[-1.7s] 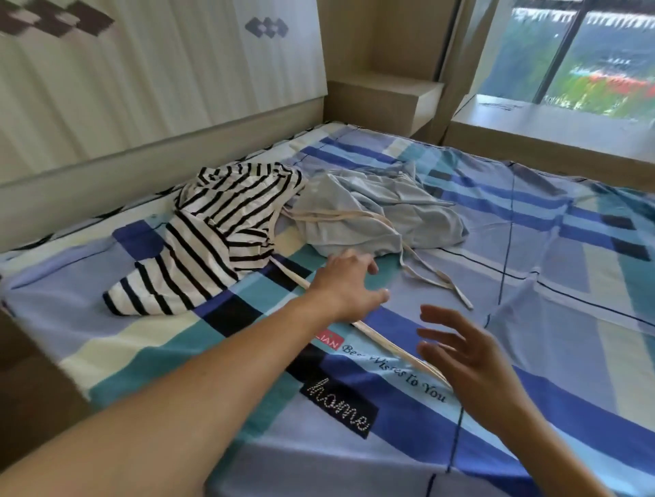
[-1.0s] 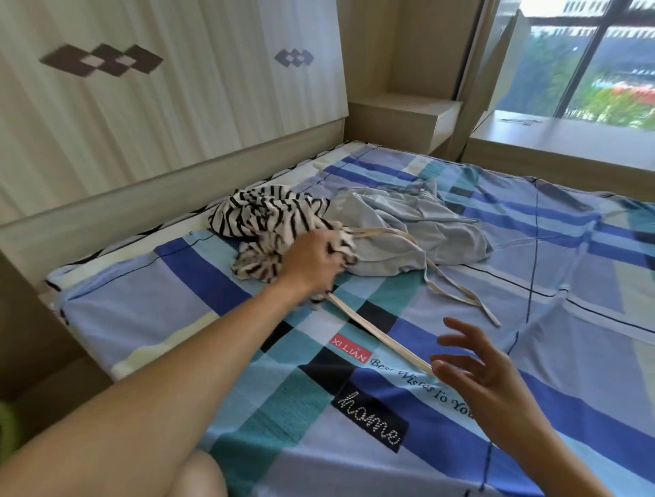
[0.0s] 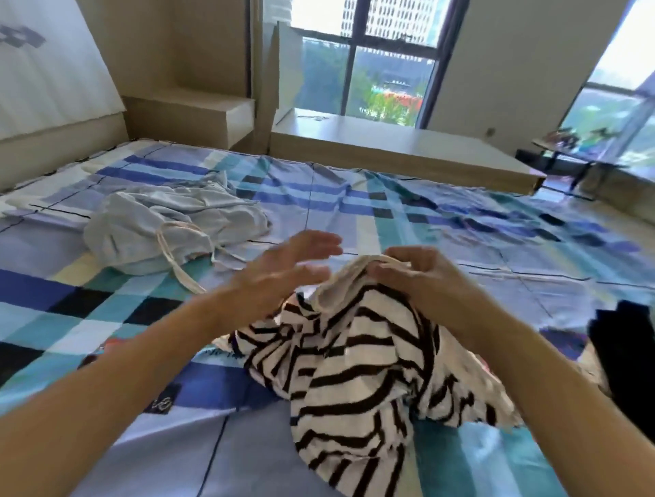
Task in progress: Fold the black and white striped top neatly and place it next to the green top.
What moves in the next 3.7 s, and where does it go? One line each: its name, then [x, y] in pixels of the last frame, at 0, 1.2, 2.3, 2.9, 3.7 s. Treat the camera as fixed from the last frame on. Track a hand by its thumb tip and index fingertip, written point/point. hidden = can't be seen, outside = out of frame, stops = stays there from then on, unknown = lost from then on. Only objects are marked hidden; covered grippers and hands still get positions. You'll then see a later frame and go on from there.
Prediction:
black and white striped top: [358, 369] [362, 374] [403, 213] [411, 131] [414, 50]
left hand: [331, 279]/[344, 251] [301, 236]/[298, 268] [331, 49]/[318, 61] outside outside
right hand: [366, 263]/[365, 277] [434, 319]/[425, 312] outside outside outside

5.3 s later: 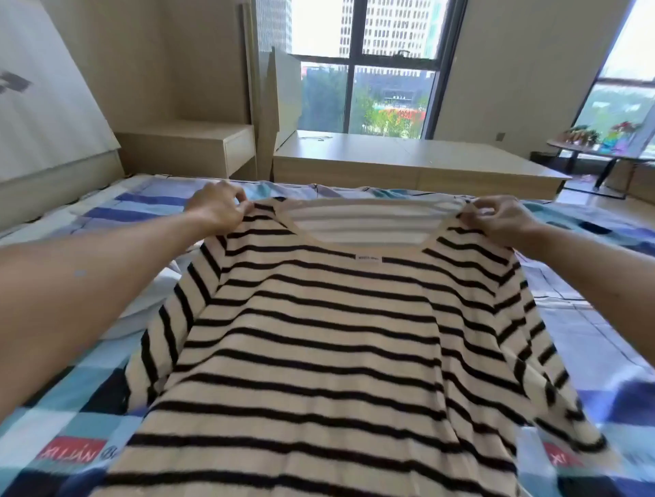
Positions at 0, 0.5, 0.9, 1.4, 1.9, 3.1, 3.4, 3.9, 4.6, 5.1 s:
black and white striped top: [333, 354] [337, 379] [335, 360] [328, 367] [329, 375] [306, 358] [297, 366] [332, 371] [338, 374] [347, 355]
left hand: [261, 209]/[257, 209] [394, 348]/[375, 314] [507, 400]/[485, 359] [532, 425]/[500, 368] [431, 376]/[424, 358] [203, 287]/[199, 257] [230, 261]/[250, 229] [277, 315]/[286, 295] [288, 294]/[283, 291] [308, 281]/[304, 263]
right hand: [442, 221]/[457, 229] [475, 327]/[508, 334] [523, 297]/[525, 302] [515, 322]/[513, 297] [414, 263]/[419, 240] [241, 313]/[250, 271] [265, 247]/[257, 257] [323, 288]/[339, 265] [412, 300]/[426, 263] [408, 297]/[407, 273]

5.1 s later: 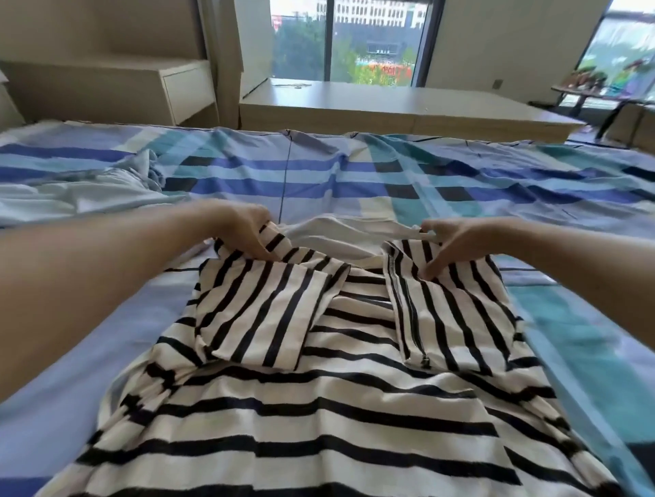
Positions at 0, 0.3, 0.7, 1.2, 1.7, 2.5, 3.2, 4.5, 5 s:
black and white striped top: [338, 369] [338, 363] [339, 379] [341, 416] [352, 442] outside outside outside outside
left hand: [275, 263]/[270, 235] [263, 266]/[253, 251] unknown
right hand: [425, 280]/[419, 243] [424, 231]/[427, 216] unknown

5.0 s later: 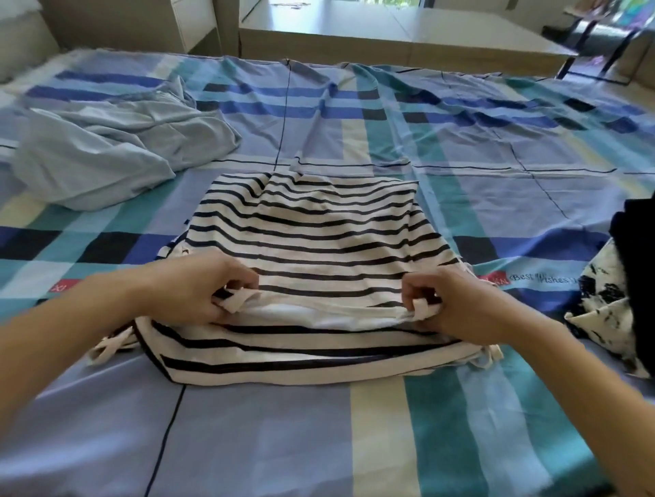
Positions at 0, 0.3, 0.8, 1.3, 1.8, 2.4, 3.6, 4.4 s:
black and white striped top: [317, 277] [317, 282] [325, 283] [322, 269] [317, 304] [315, 306] [299, 311] [243, 305]
left hand: [235, 322]/[247, 310] [253, 254]/[255, 250] [251, 179]/[247, 186] [221, 147]/[217, 141] [144, 347]/[145, 334] [219, 239]/[186, 248] [359, 202]/[375, 231] [154, 256]/[163, 256]
right hand: [409, 328]/[408, 310] [406, 261]/[436, 261] [382, 201]/[393, 184] [409, 175]/[413, 166] [470, 350]/[469, 326] [428, 273]/[438, 265] [379, 266]/[356, 218] [338, 313]/[329, 280]

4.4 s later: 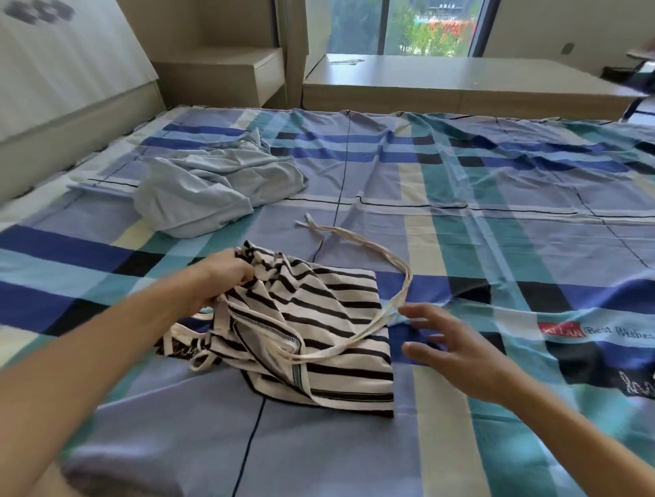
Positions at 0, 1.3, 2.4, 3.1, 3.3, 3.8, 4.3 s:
black and white striped top: [312, 330] [297, 331] [309, 332] [319, 310] [315, 266] [358, 263] outside
left hand: [244, 280]/[252, 280] [229, 315]/[222, 318] [285, 280]/[241, 259] [308, 278]/[287, 243] [312, 247]/[310, 218] [345, 227]/[347, 228] outside
right hand: [403, 347]/[395, 314] [318, 176]/[307, 159] [353, 313]/[378, 285] [340, 312]/[357, 283] [369, 284]/[349, 289] [405, 265]/[379, 260] outside

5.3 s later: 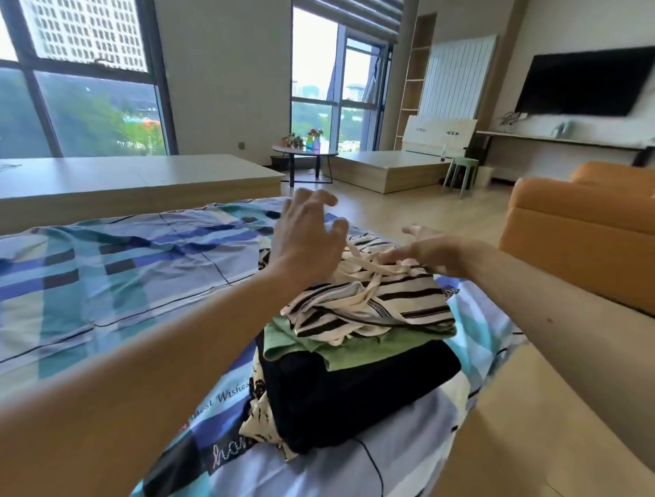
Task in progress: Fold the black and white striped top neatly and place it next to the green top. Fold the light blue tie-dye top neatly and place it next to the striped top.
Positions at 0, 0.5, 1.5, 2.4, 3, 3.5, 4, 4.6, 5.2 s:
black and white striped top: [363, 292] [343, 304] stops
left hand: [346, 214]/[336, 193] [362, 315]/[325, 267] outside unknown
right hand: [375, 262]/[396, 232] [358, 281]/[351, 261] outside/[1, 280] outside outside outside [91, 477]/[10, 475] outside outside

